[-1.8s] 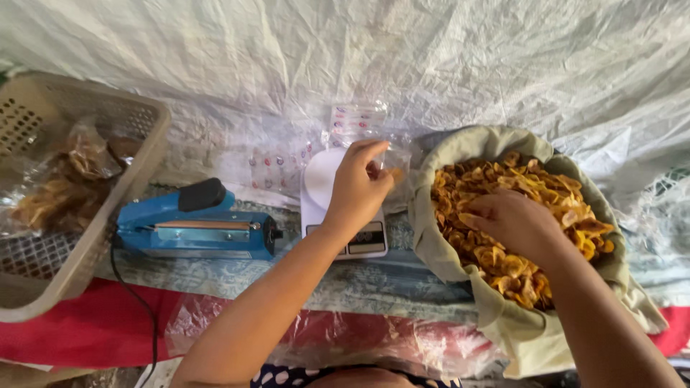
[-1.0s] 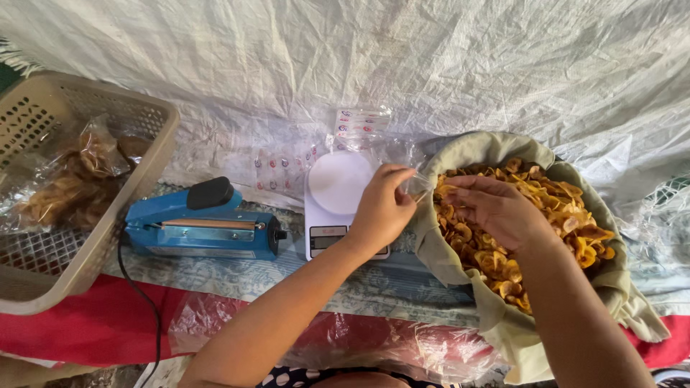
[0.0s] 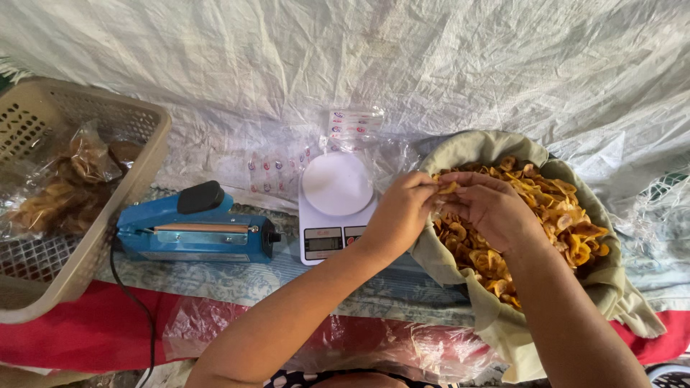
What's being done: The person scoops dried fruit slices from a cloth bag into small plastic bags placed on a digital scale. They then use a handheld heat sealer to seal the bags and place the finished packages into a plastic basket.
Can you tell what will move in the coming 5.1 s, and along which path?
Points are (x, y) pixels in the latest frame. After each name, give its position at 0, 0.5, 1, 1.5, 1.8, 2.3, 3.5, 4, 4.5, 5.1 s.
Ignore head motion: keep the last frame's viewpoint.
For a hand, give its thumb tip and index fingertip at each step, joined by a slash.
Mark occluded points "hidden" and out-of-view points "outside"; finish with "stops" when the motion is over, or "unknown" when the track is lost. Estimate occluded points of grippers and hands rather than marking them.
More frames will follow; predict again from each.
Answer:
small clear plastic bag of fruit slices: (436, 199) (437, 193) (407, 189) (389, 167) (407, 173) (402, 181) (403, 185) (403, 182) (404, 183) (402, 187)
pinch of dried fruit slices: (446, 189) (441, 176) (422, 170) hidden hidden hidden hidden hidden hidden hidden
left hand: (435, 203)/(441, 194) (431, 186)/(432, 182) (401, 180)/(408, 166) (380, 161)/(385, 145) (382, 169)/(389, 151) (389, 174)/(396, 153) (394, 182)/(398, 160) stops
right hand: (465, 187)/(447, 179) (487, 201)/(479, 192) (434, 175)/(432, 164) (427, 163)/(405, 153) (427, 169)/(415, 152) (462, 186)/(460, 179) (448, 174)/(450, 168) (468, 200)/(463, 192) (461, 206)/(456, 189) (471, 186)/(474, 183)

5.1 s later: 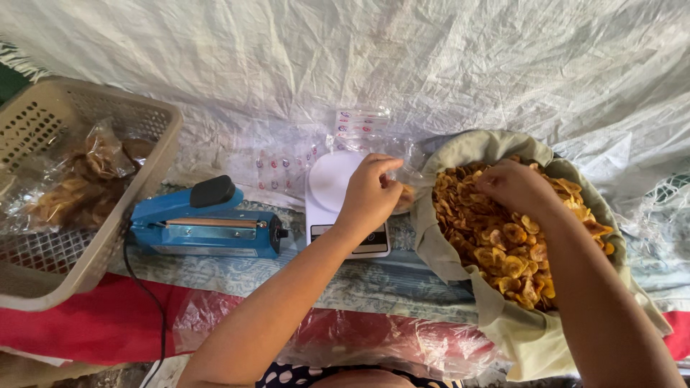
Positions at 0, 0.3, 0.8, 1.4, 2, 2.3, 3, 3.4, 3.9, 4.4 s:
small clear plastic bag of fruit slices: (406, 188) (410, 183) (406, 185) (408, 186) (360, 174) (346, 180) (344, 187) (355, 184) (385, 180) (379, 177)
dried fruit slice: hidden (455, 168) (433, 172) (408, 176) hidden hidden hidden hidden hidden hidden
left hand: (395, 183)/(402, 162) (404, 188)/(407, 168) (396, 182)/(400, 162) (396, 185)/(400, 165) (343, 170)/(349, 155) (336, 192)/(336, 177) (334, 216)/(343, 210) (352, 196)/(351, 181) (374, 165)/(381, 155) (370, 166)/(375, 150)
right hand: (476, 187)/(479, 184) (466, 165)/(460, 158) (462, 202)/(460, 191) (425, 169)/(420, 162) (375, 166)/(377, 167) (363, 183)/(363, 177) (418, 190)/(408, 174) (482, 186)/(471, 180) (484, 181)/(486, 182) (396, 163)/(390, 152)

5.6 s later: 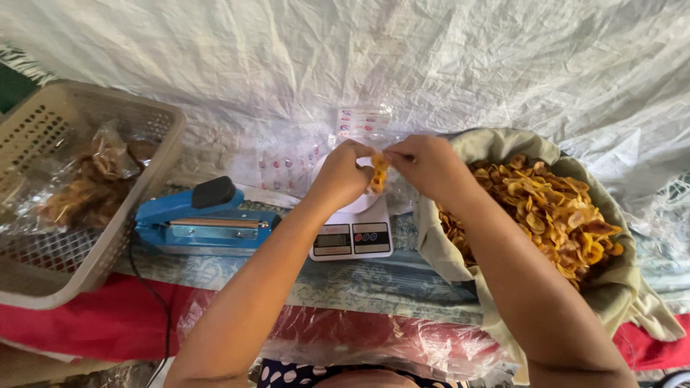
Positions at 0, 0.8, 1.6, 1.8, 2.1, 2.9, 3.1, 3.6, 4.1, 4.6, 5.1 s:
small clear plastic bag of fruit slices: (377, 177) (347, 188) (351, 180) (355, 184) (355, 184) (355, 184) (355, 184) (356, 189) (353, 186) (365, 182) (368, 196)
left hand: (367, 171)/(373, 156) (334, 201)/(339, 190) (339, 200)/(349, 196) (342, 205)/(351, 198) (344, 200)/(353, 192) (338, 190)/(346, 183) (336, 190)/(345, 183) (335, 194)/(345, 184) (344, 221)/(358, 215) (336, 186)/(337, 180) (334, 199)/(338, 190)
right hand: (389, 158)/(386, 152) (370, 195)/(366, 192) (430, 178)/(428, 176) (446, 188)/(434, 188) (469, 194)/(464, 190) (465, 187)/(468, 185) (463, 183)/(464, 178) (372, 202)/(373, 192) (398, 236)/(376, 211) (401, 201)/(398, 188) (399, 196)/(401, 191)

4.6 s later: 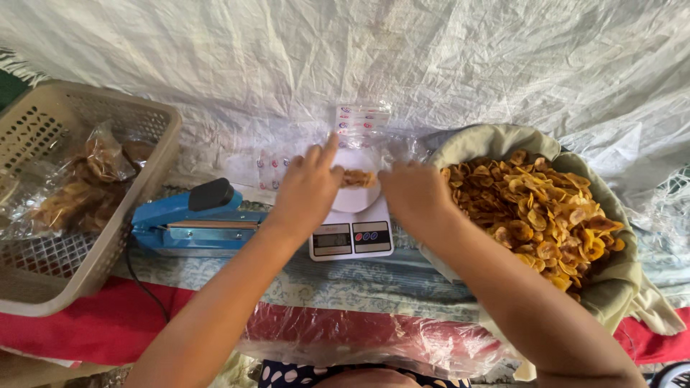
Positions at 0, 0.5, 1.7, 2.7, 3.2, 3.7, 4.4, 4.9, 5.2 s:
small clear plastic bag of fruit slices: (358, 179) (361, 192) (353, 184) (357, 208) (359, 172) (354, 180) (344, 191) (329, 195) (329, 194)
left hand: (329, 183)/(330, 177) (328, 196)/(331, 187) (331, 219)/(341, 210) (328, 202)/(334, 191) (332, 166)/(321, 129) (335, 181)/(331, 166) (320, 169)/(327, 169) (303, 168)/(311, 169) (300, 168)/(311, 169)
right hand: (394, 197)/(391, 184) (392, 192)/(394, 187) (400, 220)/(394, 214) (384, 203)/(397, 200) (384, 155)/(379, 133) (377, 154)/(371, 153) (371, 169)/(361, 167) (361, 162)/(347, 161) (358, 168)/(350, 165)

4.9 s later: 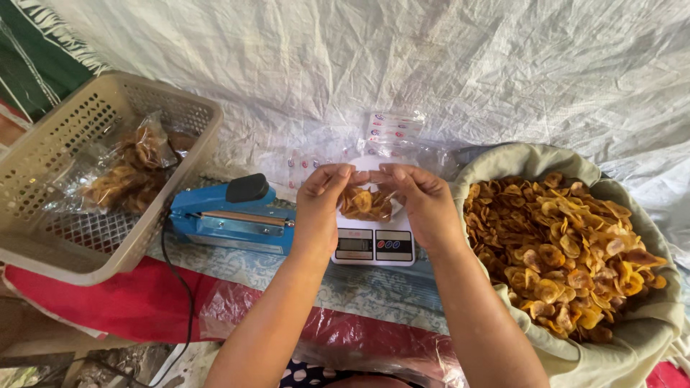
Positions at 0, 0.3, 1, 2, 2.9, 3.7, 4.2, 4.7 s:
small clear plastic bag of fruit slices: (367, 199) (367, 199) (366, 191) (227, 210) (228, 225) stops
left hand: (345, 171)/(352, 172) (342, 170)/(352, 172) (321, 177)/(323, 166) (238, 232)/(229, 219) (244, 224)/(214, 213) (242, 226)/(217, 210) (247, 226)/(209, 214) (254, 230)/(202, 214)
right hand: (402, 170)/(388, 167) (399, 175)/(390, 171) (380, 163)/(369, 163) (266, 243)/(242, 226) (238, 224)/(215, 206) (239, 223)/(212, 205) (236, 219)/(211, 205) (233, 218)/(207, 204)

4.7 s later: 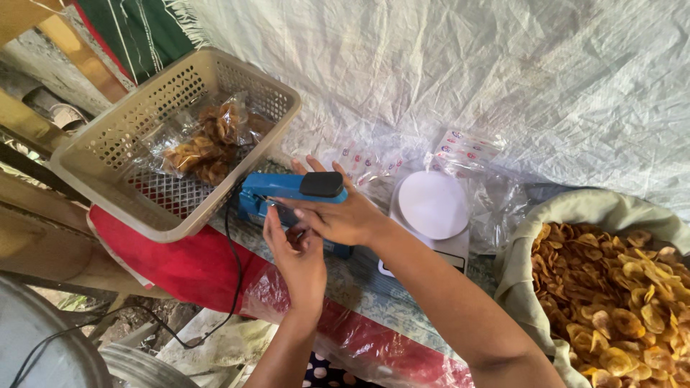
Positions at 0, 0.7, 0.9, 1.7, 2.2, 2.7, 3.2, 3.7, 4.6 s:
small clear plastic bag of fruit slices: (293, 219) (298, 217) (302, 217) (312, 186) stops
left hand: (316, 232)/(272, 205) (319, 235)/(272, 207) (321, 233)/(273, 206) (311, 229)/(275, 208) (309, 226)/(294, 215) (311, 228)/(292, 216) (310, 225)/(291, 214) (315, 226)/(292, 211) (296, 226)/(301, 232)
right hand: (301, 217)/(279, 197) (344, 202)/(333, 167) (345, 196)/(336, 160) (342, 228)/(330, 207) (341, 229)/(328, 208) (342, 229)/(329, 208) (339, 219)/(322, 199) (338, 223)/(321, 201) (335, 231)/(325, 212)

